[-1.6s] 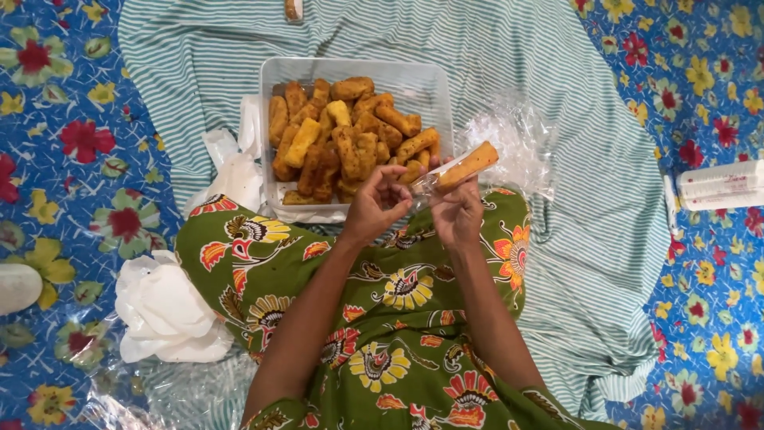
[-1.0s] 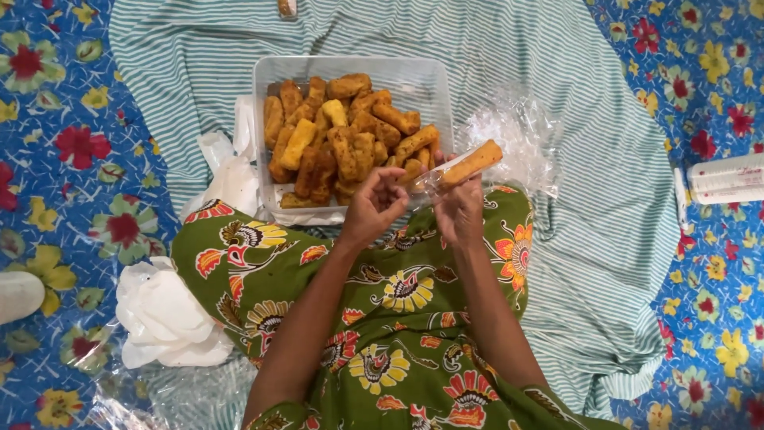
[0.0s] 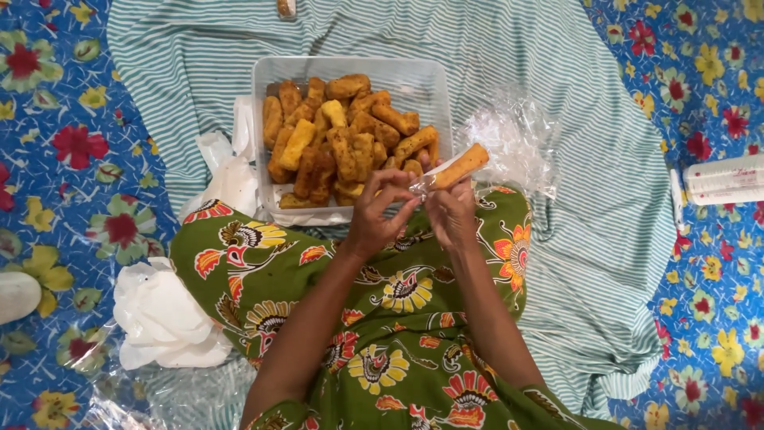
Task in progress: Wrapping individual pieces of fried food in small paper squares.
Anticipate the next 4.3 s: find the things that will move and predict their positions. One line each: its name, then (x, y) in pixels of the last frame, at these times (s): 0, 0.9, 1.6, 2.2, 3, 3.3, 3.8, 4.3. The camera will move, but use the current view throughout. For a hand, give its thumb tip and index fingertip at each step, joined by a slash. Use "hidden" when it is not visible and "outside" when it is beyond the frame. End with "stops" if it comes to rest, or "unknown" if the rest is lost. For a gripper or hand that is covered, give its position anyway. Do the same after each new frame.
right hand: (428, 199)/(453, 164) (420, 199)/(450, 167) (418, 192)/(448, 166) (427, 192)/(458, 166) (424, 195)/(454, 165) (423, 195)/(453, 163) (421, 191)/(450, 165) (461, 165)/(441, 167)

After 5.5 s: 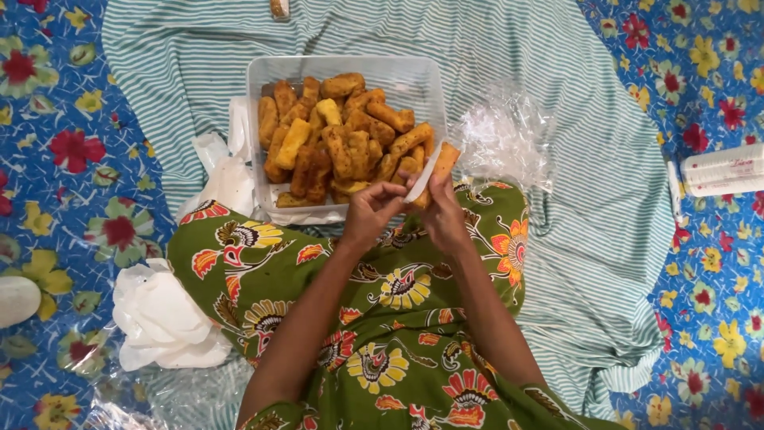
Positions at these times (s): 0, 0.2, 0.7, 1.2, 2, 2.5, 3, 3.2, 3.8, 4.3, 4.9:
fried food stick in clear wrapper with white paper: (433, 174) (432, 176) (422, 175) (417, 173) (407, 190) (407, 202) (406, 203) (407, 203) (403, 203) (402, 218) (403, 228)
left hand: (408, 199)/(407, 188) (406, 195)/(406, 188) (411, 201)/(404, 186) (407, 194)/(399, 181) (399, 185)/(394, 180) (389, 181)/(388, 168) (379, 173)/(380, 176) (380, 169)/(382, 178) (392, 182)/(385, 185) (382, 178)/(385, 175) (392, 200)/(391, 197)
right hand: (436, 173)/(427, 162) (432, 179)/(428, 158) (420, 187)/(419, 162) (417, 191)/(413, 171) (408, 214)/(410, 184) (399, 239)/(402, 198) (404, 239)/(405, 200) (410, 233)/(411, 194) (419, 227)/(413, 192) (409, 251)/(403, 210) (411, 262)/(400, 226)

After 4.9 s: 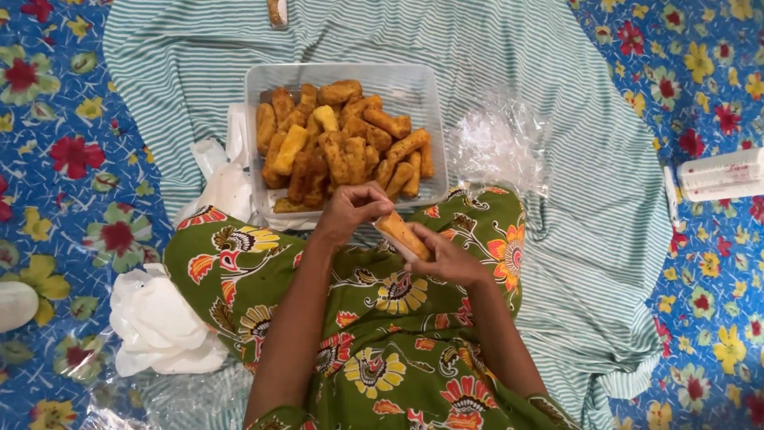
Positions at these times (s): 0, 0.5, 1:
fried food stick in clear wrapper with white paper: (402, 235) (406, 224) (412, 221)
left hand: (391, 207)/(391, 204) (378, 185)/(379, 186) (391, 202)/(390, 196)

